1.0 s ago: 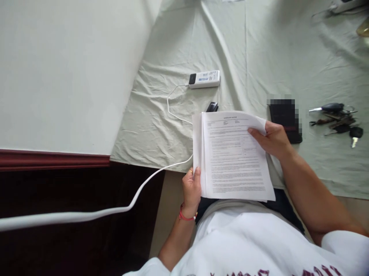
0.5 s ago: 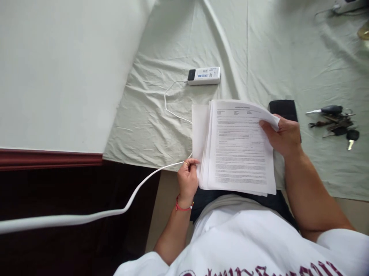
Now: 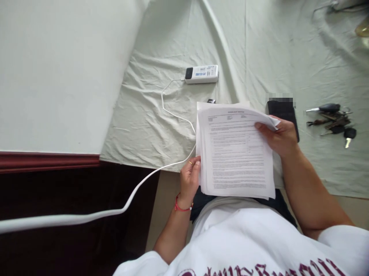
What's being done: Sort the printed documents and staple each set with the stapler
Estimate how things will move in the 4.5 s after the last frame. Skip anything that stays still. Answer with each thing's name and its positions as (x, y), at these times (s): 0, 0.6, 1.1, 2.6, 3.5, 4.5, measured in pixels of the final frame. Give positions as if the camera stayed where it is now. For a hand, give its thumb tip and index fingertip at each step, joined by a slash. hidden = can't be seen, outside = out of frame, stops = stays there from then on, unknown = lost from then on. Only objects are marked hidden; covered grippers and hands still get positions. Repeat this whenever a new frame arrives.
stack of printed documents: (236, 150) (231, 149) (237, 143) (237, 145) (228, 150) (234, 144)
left hand: (199, 162)/(202, 159) (196, 158)/(194, 163) (193, 159)/(190, 160) (196, 159)/(195, 158) (197, 160)/(192, 162) (195, 159)/(186, 164)
right hand: (256, 125)/(256, 125) (254, 123)/(255, 120) (267, 115)/(268, 115) (263, 116)/(265, 120) (250, 125)/(254, 131) (261, 117)/(263, 120)

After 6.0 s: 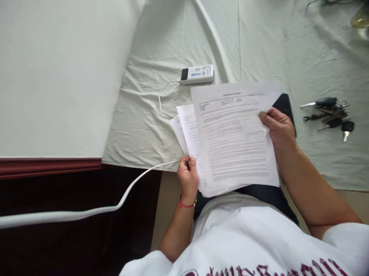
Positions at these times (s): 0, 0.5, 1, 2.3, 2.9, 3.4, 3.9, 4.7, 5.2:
stack of printed documents: (232, 139) (238, 140) (226, 144) (225, 148) (226, 149) (228, 139) (237, 145) stops
right hand: (258, 114)/(260, 115) (272, 107)/(266, 107) (249, 119)/(250, 122) (244, 126)/(244, 116) (240, 128)/(239, 129) (253, 119)/(252, 115) (270, 110)/(270, 102) (271, 110)/(268, 104) (272, 110)/(270, 102)

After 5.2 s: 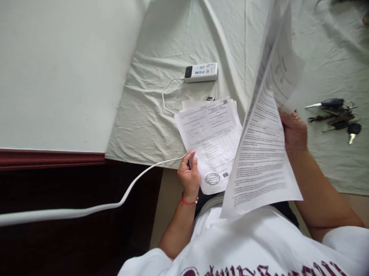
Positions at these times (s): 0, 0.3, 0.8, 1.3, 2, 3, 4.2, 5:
stack of printed documents: (239, 144) (239, 143) (231, 143) (227, 145) (224, 144) (229, 143) (234, 162) (232, 164)
left hand: (194, 158)/(193, 153) (194, 157)/(194, 152) (194, 157)/(194, 153) (192, 159)/(193, 154) (194, 157)/(194, 157) (194, 157)/(193, 158) (203, 174)/(209, 176) (207, 177)/(209, 169)
right hand: (276, 109)/(274, 101) (274, 112)/(274, 103) (252, 122)/(250, 118) (246, 126)/(243, 123) (248, 122)/(249, 120) (258, 116)/(257, 118) (244, 126)/(246, 119) (246, 133)/(244, 127)

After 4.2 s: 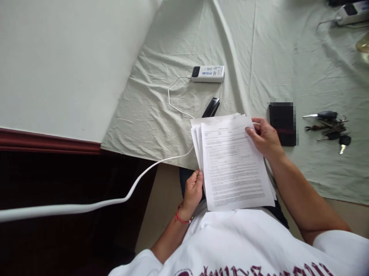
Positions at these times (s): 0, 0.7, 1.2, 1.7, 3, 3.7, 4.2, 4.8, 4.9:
stack of printed documents: (233, 163) (232, 164) (241, 115) (247, 157) (235, 142) (222, 158) (224, 162) stops
left hand: (201, 172)/(207, 175) (206, 175)/(209, 168) (201, 161)/(204, 155) (205, 154)/(203, 144) (205, 172)/(201, 164) (204, 165)/(209, 156) (207, 166)/(211, 157) (199, 151)/(204, 141) (199, 150)/(204, 141)
right hand: (246, 128)/(248, 122) (248, 134)/(246, 129) (261, 138)/(268, 118) (271, 145)/(251, 133) (243, 161)/(232, 150) (240, 156)/(235, 154) (249, 141)/(244, 146) (254, 150)/(246, 155) (253, 150)/(247, 157)

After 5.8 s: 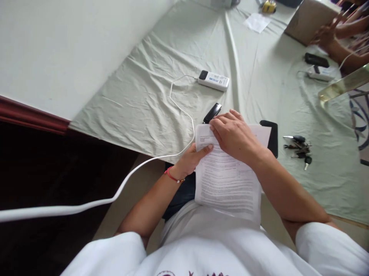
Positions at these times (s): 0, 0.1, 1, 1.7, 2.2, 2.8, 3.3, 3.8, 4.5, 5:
stack of printed documents: (229, 170) (229, 170) (229, 171) (228, 169) (229, 168) (223, 170) (223, 172) (220, 166) stops
left hand: (213, 146)/(216, 143) (212, 144)/(215, 143) (215, 145)/(217, 147) (216, 145)/(214, 152) (216, 146)/(213, 153) (213, 144)/(212, 143) (204, 156)/(204, 157) unknown
right hand: (212, 127)/(210, 131) (213, 126)/(210, 128) (214, 129)/(204, 121) (215, 126)/(206, 123) (213, 126)/(205, 126) (215, 126)/(216, 133) (215, 128)/(218, 136) (214, 122)/(214, 129) (202, 106)/(209, 100) (202, 115)/(200, 105)

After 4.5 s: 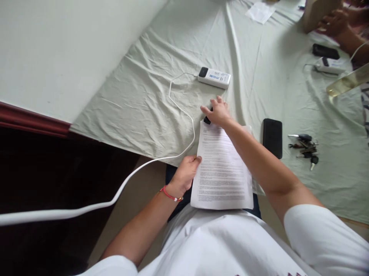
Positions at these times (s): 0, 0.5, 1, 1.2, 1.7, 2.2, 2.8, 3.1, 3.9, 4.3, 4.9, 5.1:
left hand: (208, 155)/(207, 161) (208, 155)/(208, 162) (214, 159)/(211, 157) (213, 163)/(210, 161) (210, 165)/(207, 163) stops
right hand: (203, 105)/(210, 99) (203, 115)/(201, 104) (202, 113)/(201, 104) (206, 105)/(210, 95) (256, 140)/(287, 133) (262, 138)/(287, 131) (279, 147)/(287, 139) (272, 149)/(271, 145) (283, 143)/(280, 144) (277, 143)/(273, 141) (270, 146)/(268, 142) (270, 146)/(268, 142)

